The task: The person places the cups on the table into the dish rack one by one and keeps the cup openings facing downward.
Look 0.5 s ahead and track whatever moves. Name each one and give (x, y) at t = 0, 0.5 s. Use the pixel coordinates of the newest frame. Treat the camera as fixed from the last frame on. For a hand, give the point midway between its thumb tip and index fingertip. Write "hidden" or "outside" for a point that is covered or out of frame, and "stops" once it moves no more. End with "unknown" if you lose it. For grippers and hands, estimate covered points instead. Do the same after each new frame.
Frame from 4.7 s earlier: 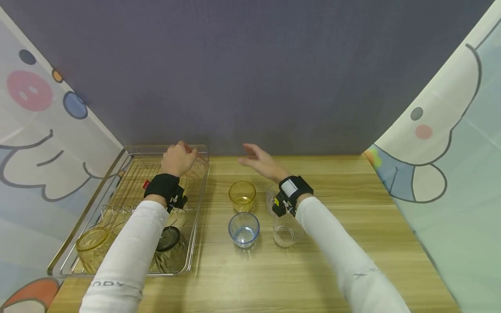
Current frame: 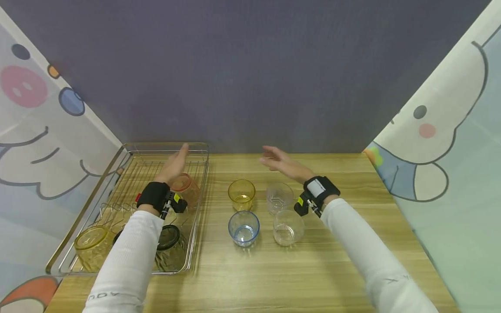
right hand: (261, 153) (297, 147)

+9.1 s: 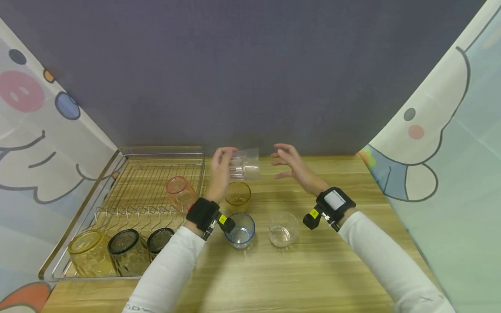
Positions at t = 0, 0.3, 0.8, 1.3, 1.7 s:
clear ribbed cup: (243, 164) (234, 163) (226, 161) (219, 152) (217, 143)
left hand: (231, 150) (219, 149) (210, 146) (203, 135) (202, 124)
right hand: (276, 148) (286, 146) (297, 143) (292, 135) (274, 135)

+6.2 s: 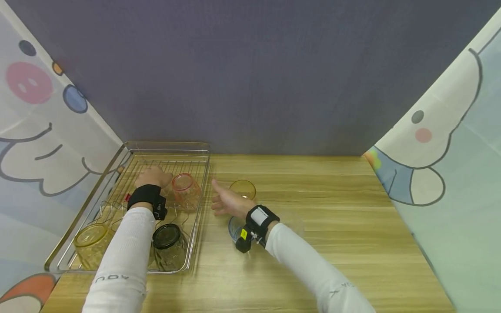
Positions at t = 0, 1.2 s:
left hand: (158, 174) (159, 162)

